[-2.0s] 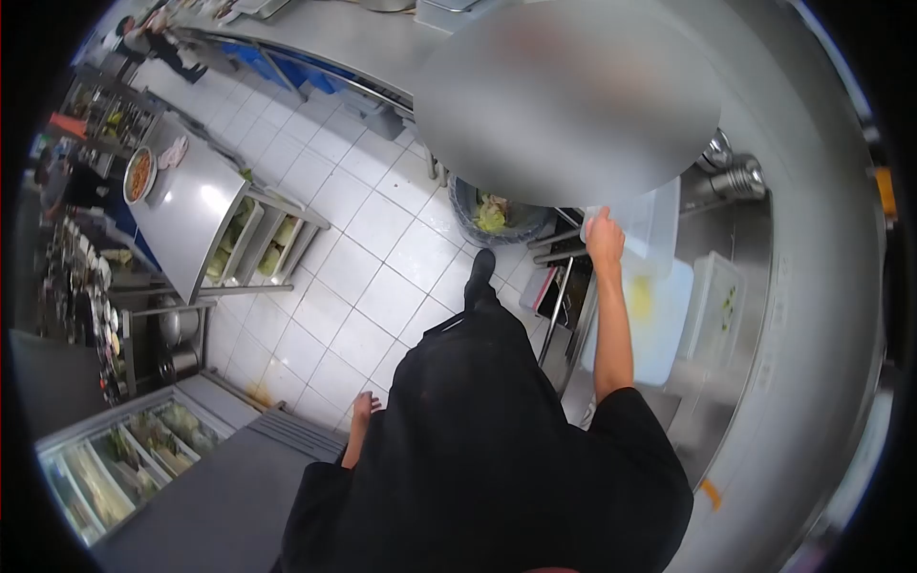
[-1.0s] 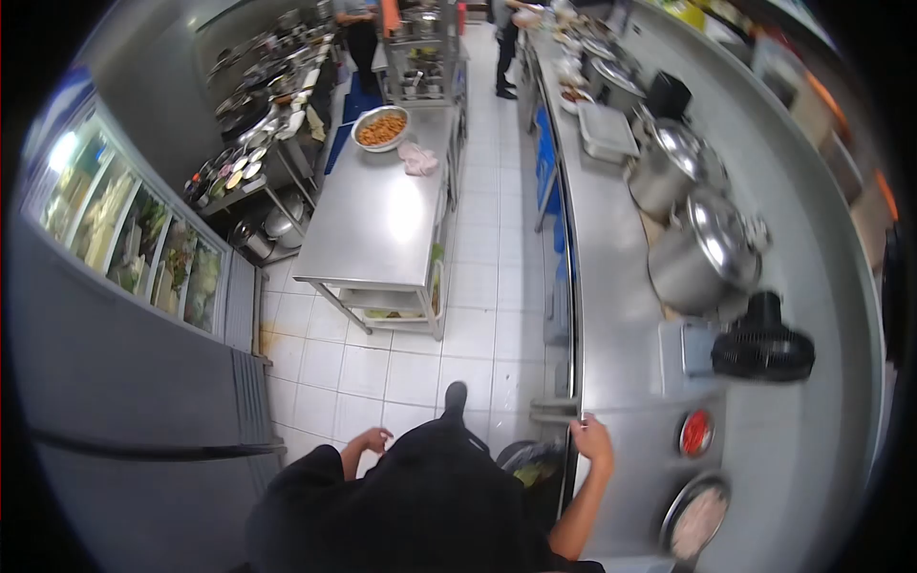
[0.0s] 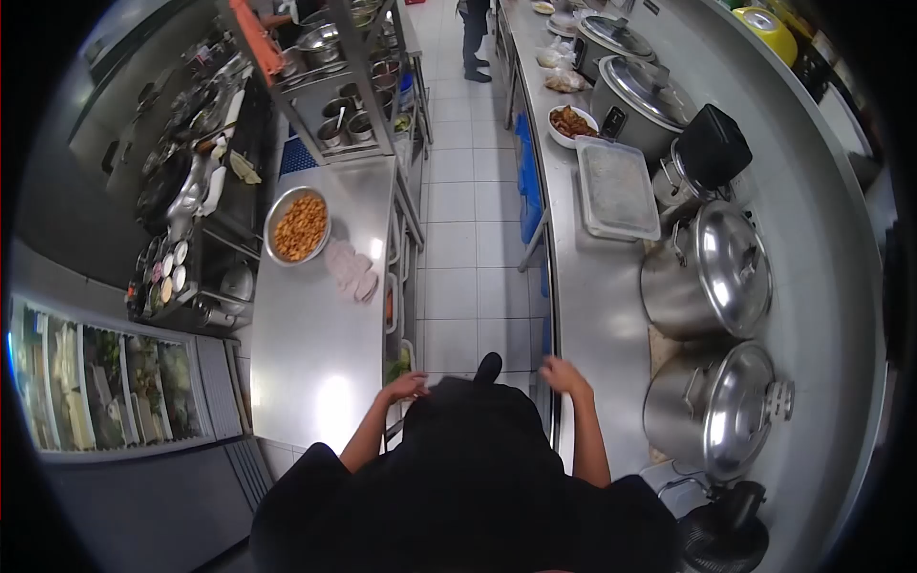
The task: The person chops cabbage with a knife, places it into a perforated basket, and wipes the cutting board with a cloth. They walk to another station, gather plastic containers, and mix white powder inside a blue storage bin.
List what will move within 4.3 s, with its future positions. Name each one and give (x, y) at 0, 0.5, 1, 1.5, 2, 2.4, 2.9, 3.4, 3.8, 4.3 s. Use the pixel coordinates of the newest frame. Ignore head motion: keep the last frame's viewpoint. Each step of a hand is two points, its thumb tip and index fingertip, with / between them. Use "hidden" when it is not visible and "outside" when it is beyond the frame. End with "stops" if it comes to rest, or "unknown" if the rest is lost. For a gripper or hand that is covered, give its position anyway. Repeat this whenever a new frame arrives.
left hand: (423, 378)/(427, 375) (404, 288)/(401, 292) (451, 92)/(452, 96) (441, 109)/(444, 117) (435, 90)/(440, 93) (413, 51)/(417, 55) (416, 19)/(417, 24) outside outside outside
right hand: (542, 369)/(547, 365) (487, 196)/(489, 198) (498, 124)/(498, 128) (493, 28)/(492, 32) (445, 7)/(441, 9) (433, 2)/(430, 6) outside outside outside outside

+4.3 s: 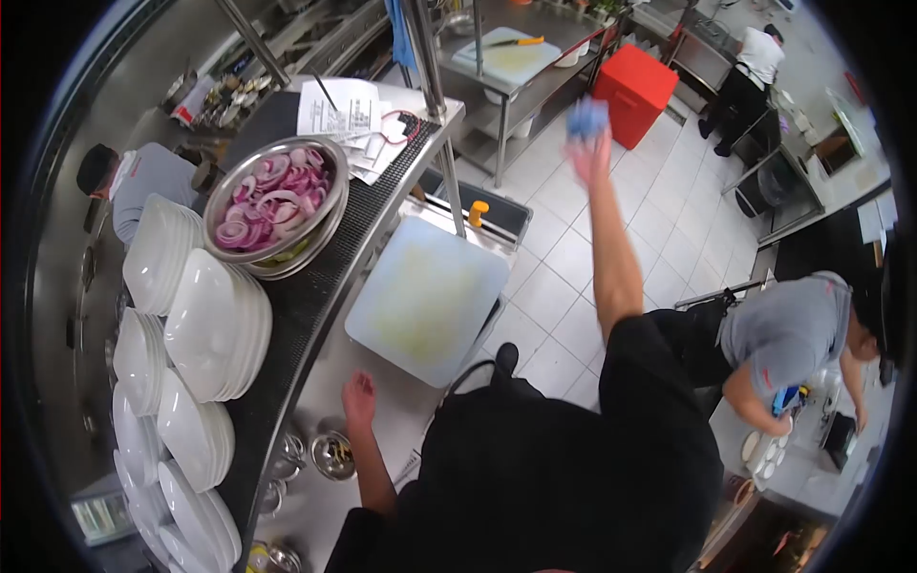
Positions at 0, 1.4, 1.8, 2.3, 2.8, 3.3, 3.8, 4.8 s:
white square bowl of fried rice: hidden (414, 375) (554, 399) (651, 461) (631, 537) (619, 564) outside hidden
left hand: (349, 378)/(357, 372) (400, 387)/(399, 371) (516, 390)/(522, 371) (584, 396)/(584, 393) (580, 376)/(575, 376) (566, 363)/(560, 364) (520, 368)/(524, 368) (393, 498)/(403, 494)
right hand: (608, 131)/(594, 122) (456, 395)/(452, 383) (558, 413)/(556, 398) (618, 469)/(623, 460) (607, 526)/(613, 522) (607, 551)/(609, 549) (632, 530)/(632, 527) (367, 453)/(370, 447)

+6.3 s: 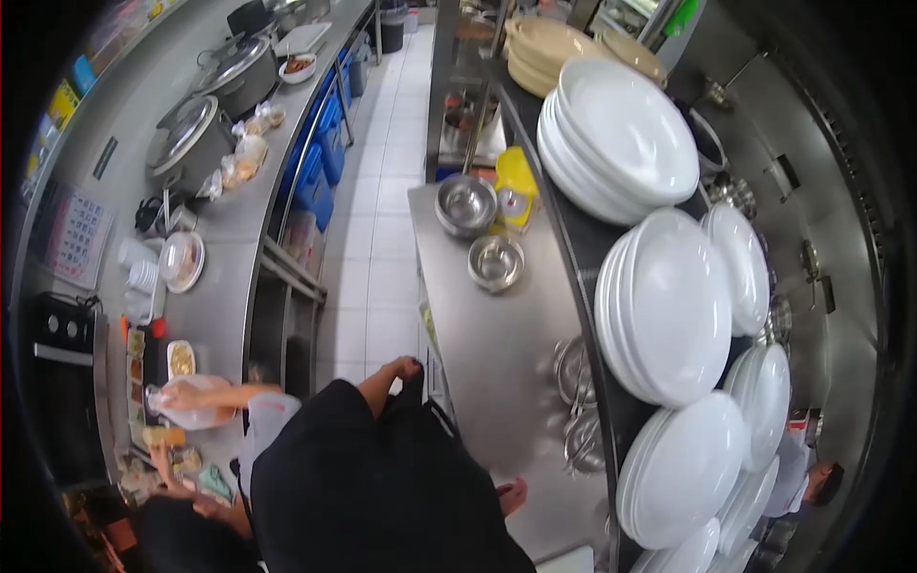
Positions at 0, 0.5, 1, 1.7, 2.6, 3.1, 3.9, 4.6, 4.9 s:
clear container with white powder: hidden hidden hidden (410, 80) (422, 91) (387, 49) (347, 10) (333, 19) (333, 19)
left hand: (419, 376)/(419, 369) (400, 335)/(404, 331) (352, 271)/(354, 273) (271, 174)/(267, 166) (322, 87)/(324, 90) (340, 65)/(344, 68) (352, 27)/(354, 28) (351, 37)/(352, 35) (347, 40)/(350, 38)
right hand: (519, 482)/(515, 477) (466, 340)/(456, 331) (398, 225)/(397, 226) (395, 123)/(394, 126) (427, 116)/(432, 122) (382, 69)/(385, 69) (361, 8)/(362, 9) (373, 55)/(369, 59) (352, 61)/(347, 69)

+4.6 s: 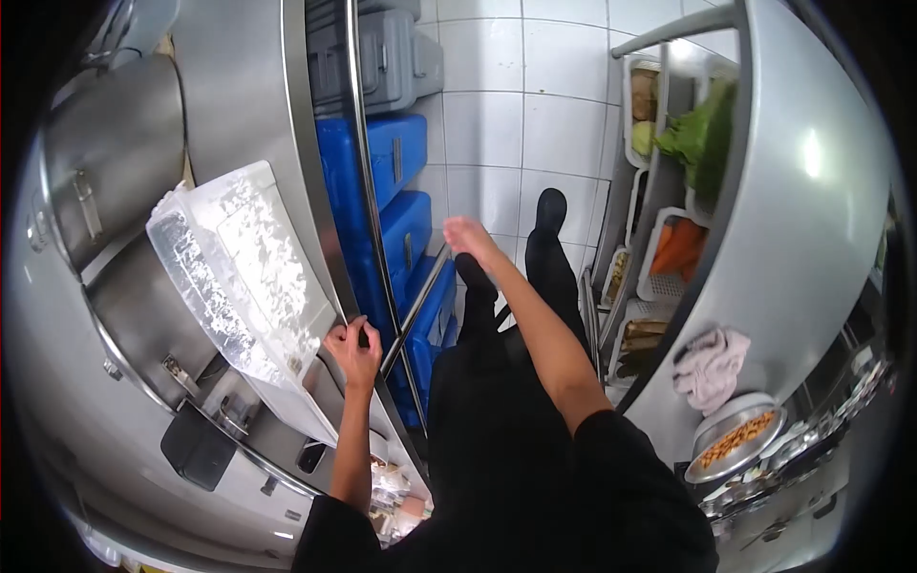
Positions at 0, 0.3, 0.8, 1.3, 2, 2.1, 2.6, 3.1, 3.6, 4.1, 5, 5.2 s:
blue storage bin: (401, 152) (404, 162) (450, 174) (507, 180) (518, 184) (527, 184) (455, 215) stops
blue bin lid: (358, 155) (358, 155) (393, 178) (484, 166) (497, 170) (494, 170) (459, 90) (394, 261) (389, 313) (383, 297) (412, 240) (265, 309)
left hand: (366, 326)/(363, 318) (365, 332)/(364, 320) (367, 331)/(364, 318) (416, 283)/(413, 271) (420, 228)/(442, 222) (419, 230)/(440, 223) (459, 217)/(471, 196) (433, 341)/(453, 326) (278, 449)/(308, 434) (257, 458)/(276, 456) (239, 463)/(252, 455) (241, 463)/(256, 457)
right hand: (450, 225)/(443, 224) (387, 159)/(385, 167) (439, 170)/(443, 169) (602, 107)/(598, 106) (578, 74)/(594, 74) (581, 72)/(597, 70) outside (437, 315)/(436, 295) (357, 344)/(376, 329) (287, 338)/(308, 328) (131, 274)/(150, 200) unknown

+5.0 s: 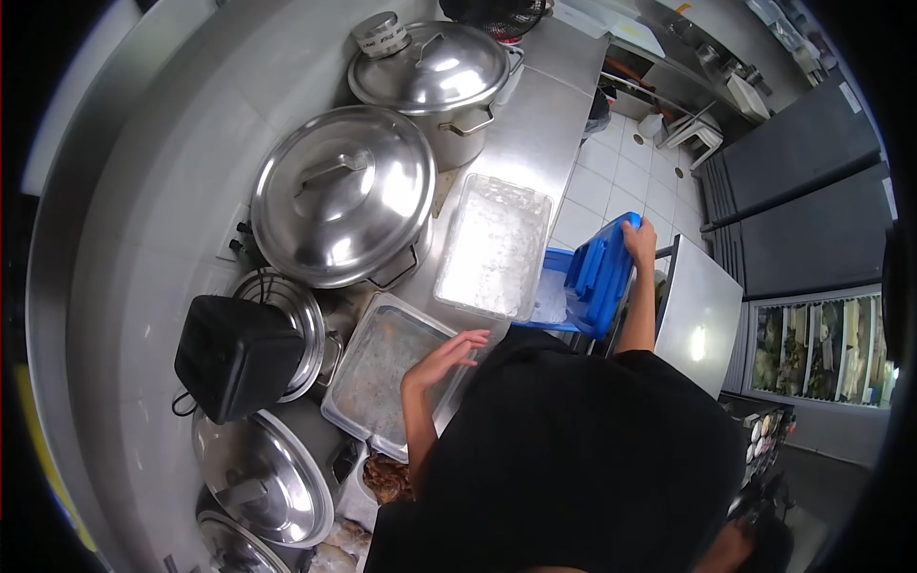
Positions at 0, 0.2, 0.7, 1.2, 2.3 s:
blue bin lid: (605, 275) (628, 250) (581, 145) (553, 133) (492, 169)
left hand: (469, 342)/(488, 340) (467, 345)/(486, 346) (465, 349)/(487, 349) (492, 350)/(507, 351) (488, 352)/(487, 356)
right hand: (628, 220)/(638, 221) (648, 187)/(656, 188) (542, 160)/(545, 146) (519, 166)/(513, 160) (513, 310)/(516, 312)

